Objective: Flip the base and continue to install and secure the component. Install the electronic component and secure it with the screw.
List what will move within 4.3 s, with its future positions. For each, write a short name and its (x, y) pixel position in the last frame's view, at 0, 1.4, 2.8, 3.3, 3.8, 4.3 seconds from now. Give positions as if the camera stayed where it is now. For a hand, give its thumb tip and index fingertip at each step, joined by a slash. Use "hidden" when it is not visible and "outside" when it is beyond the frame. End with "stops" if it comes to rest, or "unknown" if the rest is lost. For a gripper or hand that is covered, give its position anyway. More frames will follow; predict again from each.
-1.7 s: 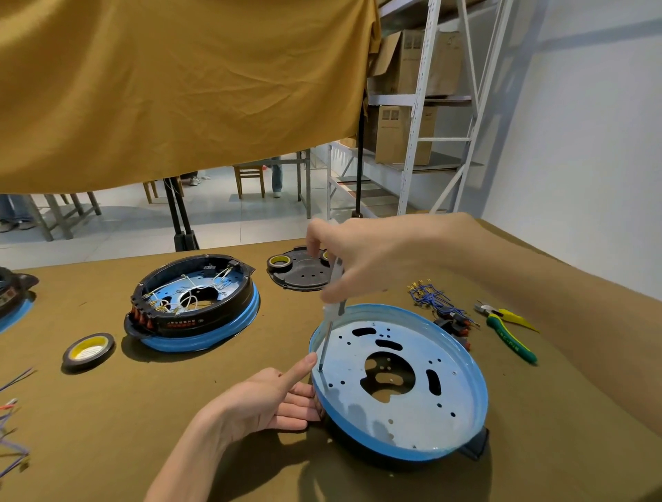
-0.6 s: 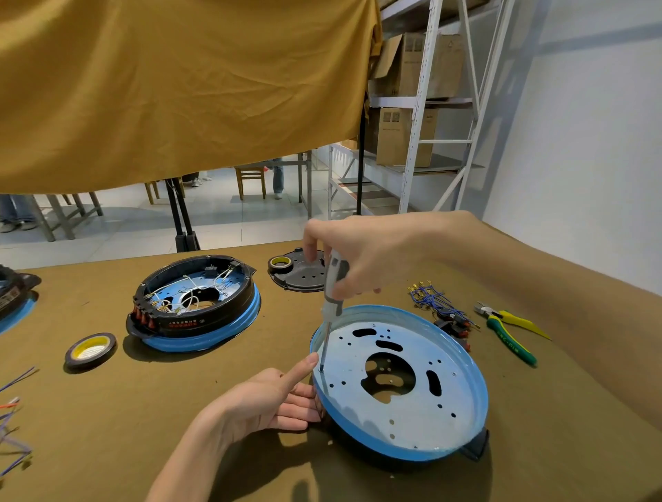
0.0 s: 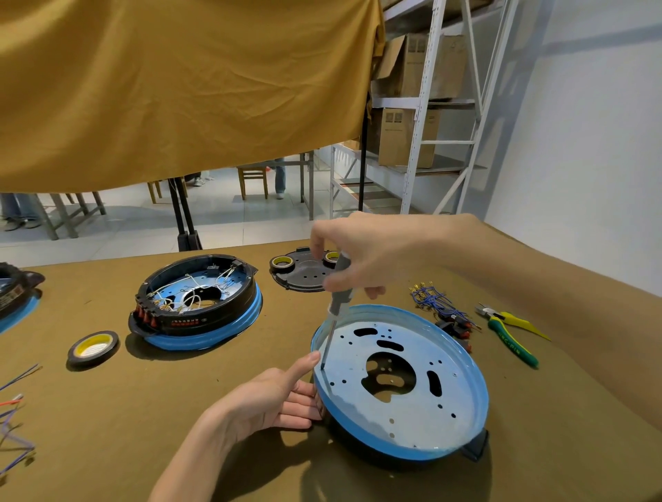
gray and white screwdriver: (336, 305) (330, 310) (326, 313) (326, 311) (322, 313) (327, 311)
right hand: (321, 279)/(320, 256) (324, 299)/(323, 278) (328, 314)/(329, 294) (324, 304)/(341, 290) (317, 310)/(333, 291) (317, 302)/(339, 292)

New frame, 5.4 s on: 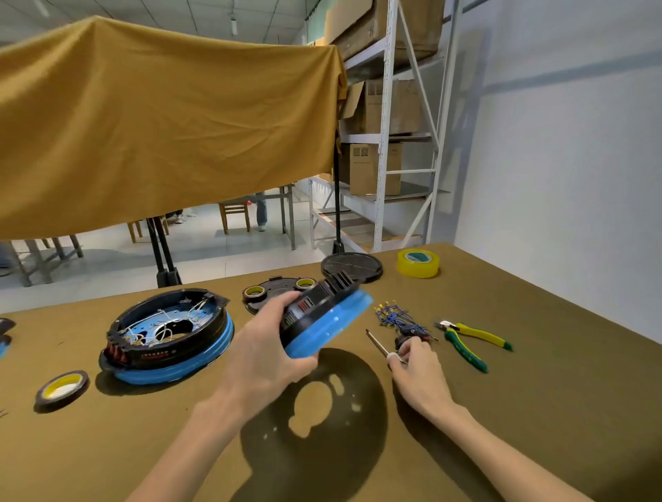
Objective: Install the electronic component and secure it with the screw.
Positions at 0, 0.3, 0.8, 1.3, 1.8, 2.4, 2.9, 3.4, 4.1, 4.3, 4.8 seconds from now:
blue and black round base without wiring: (323, 316) (332, 367) (321, 377) (318, 377) (319, 378) (325, 382) (335, 397) (336, 398) (335, 406) (332, 414) (330, 408)
left hand: (319, 362)/(304, 294) (335, 435)/(344, 365) (334, 429)/(325, 400) (330, 425)/(318, 408) (330, 428)/(324, 405) (320, 363)/(317, 352) (321, 377)/(320, 354) (318, 380)/(323, 350) (341, 381)/(338, 356) (356, 388)/(360, 365) (350, 382)/(354, 356)
right hand: (393, 351)/(397, 352) (369, 325)/(369, 324) (330, 395)/(335, 393) (338, 409)/(343, 405) (330, 421)/(338, 414) (338, 333)/(339, 312) (321, 337)/(324, 336) (325, 335)/(326, 336) (360, 346)/(366, 351) (347, 348)/(346, 352) (365, 340)/(362, 340)

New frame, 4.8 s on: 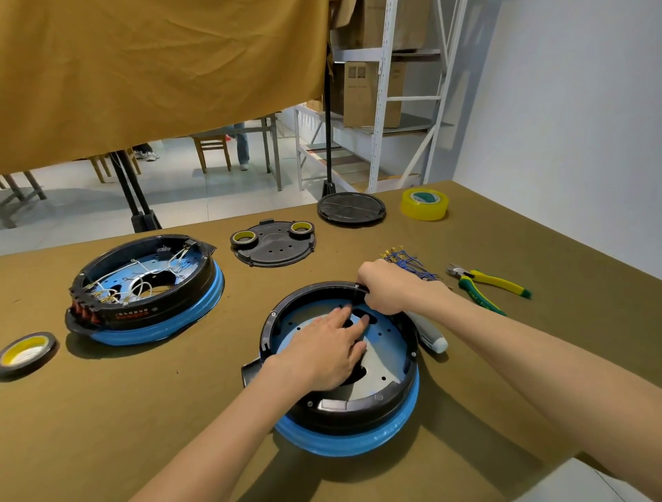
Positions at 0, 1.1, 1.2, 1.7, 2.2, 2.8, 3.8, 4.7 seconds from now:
blue and black round base without wiring: (340, 365) (333, 372) (322, 372) (313, 373) (306, 363) (322, 330) stops
small black socket component: hidden hidden hidden hidden hidden hidden (433, 308) (376, 279)
left hand: (364, 339)/(364, 309) (351, 342)/(338, 318) (342, 338)/(324, 324) (374, 369)/(373, 330) (358, 345)/(353, 326) (380, 344)/(357, 343) (382, 358)/(355, 348) (377, 333)/(366, 333)
right hand: (377, 293)/(375, 293) (349, 299)/(361, 298) (370, 311)/(388, 311) (373, 313)/(383, 317) (347, 301)/(372, 313) (437, 314)/(428, 300) (425, 309)/(431, 294) (361, 289)/(375, 275)

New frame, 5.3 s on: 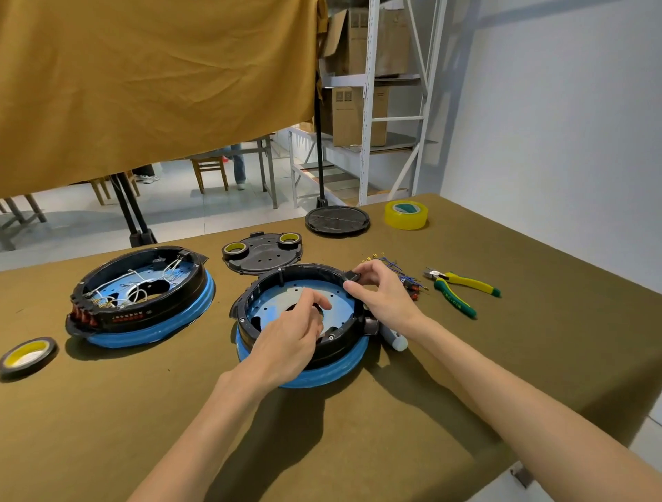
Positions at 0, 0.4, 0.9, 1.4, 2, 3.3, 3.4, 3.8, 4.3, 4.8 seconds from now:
small black socket component: (353, 278) (360, 286) (363, 307) (345, 313) (334, 307) (320, 316) (317, 314) (308, 305) (325, 329) (326, 330)
left hand: (315, 310)/(328, 311) (314, 323)/(336, 316) (346, 308)/(354, 306) (327, 315)/(332, 309) (330, 302)/(337, 295) (319, 295)/(325, 312) (308, 289)/(327, 306) (312, 311)/(308, 297) (328, 325)/(331, 315) (324, 326)/(337, 306)
right hand: (345, 281)/(352, 272) (357, 294)/(358, 276) (361, 316)/(360, 297) (342, 327)/(339, 300) (340, 321)/(335, 293) (325, 325)/(321, 311) (323, 327)/(322, 313) (324, 331)/(319, 300) (333, 342)/(327, 319) (332, 343)/(326, 309)

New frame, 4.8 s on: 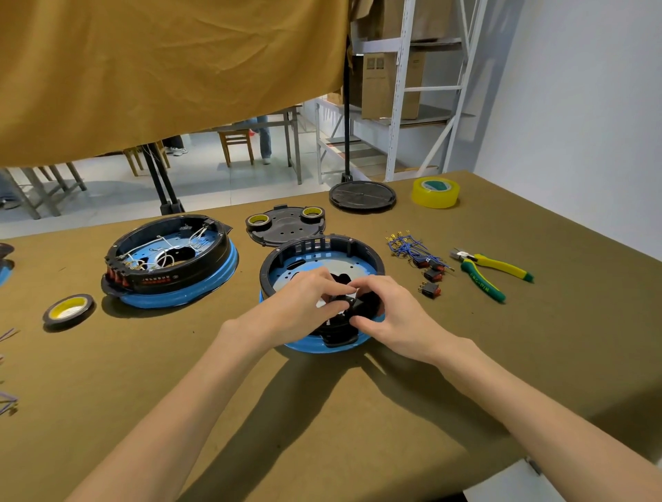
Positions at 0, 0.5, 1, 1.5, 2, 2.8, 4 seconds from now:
gray and white screwdriver: hidden hidden hidden (401, 298) (401, 298) hidden (363, 237)
left hand: (344, 300)/(358, 281) (335, 311)/(351, 277) (339, 311)/(345, 277) (334, 316)/(335, 282) (335, 315)/(339, 280) (336, 312)/(340, 283) (339, 307)/(343, 271)
right hand: (351, 317)/(346, 284) (351, 317)/(348, 283) (355, 252)/(344, 251) (347, 271)/(337, 287) (345, 269)/(340, 278) (348, 266)/(343, 262) (348, 222)/(345, 249)

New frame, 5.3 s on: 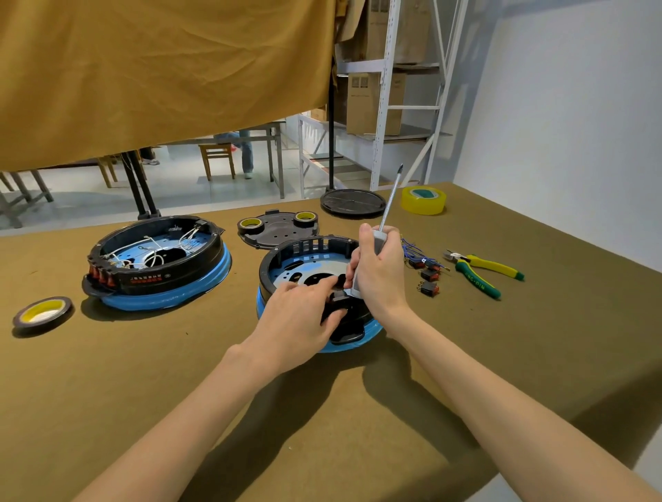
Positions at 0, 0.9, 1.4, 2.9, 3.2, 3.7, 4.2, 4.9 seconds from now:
gray and white screwdriver: (378, 239) (355, 241) (374, 227) (375, 248) (421, 284) (423, 291) (425, 301) (425, 301)
small black socket component: (343, 299) (339, 302) (336, 303) hidden hidden (340, 307) (334, 309) hidden
left hand: (347, 304)/(342, 269) (337, 315)/(330, 289) (334, 314)/(331, 292) (337, 312)/(348, 297) (337, 313)/(352, 293) (331, 319)/(331, 299) (326, 321)/(333, 300) (290, 296)/(302, 302)
right hand: (366, 224)/(364, 233) (338, 233)/(340, 239) (361, 213)/(360, 222) (362, 243)/(365, 246) (417, 288)/(417, 279) (351, 295)/(347, 284) (343, 308)/(337, 305) (323, 267)/(331, 256)

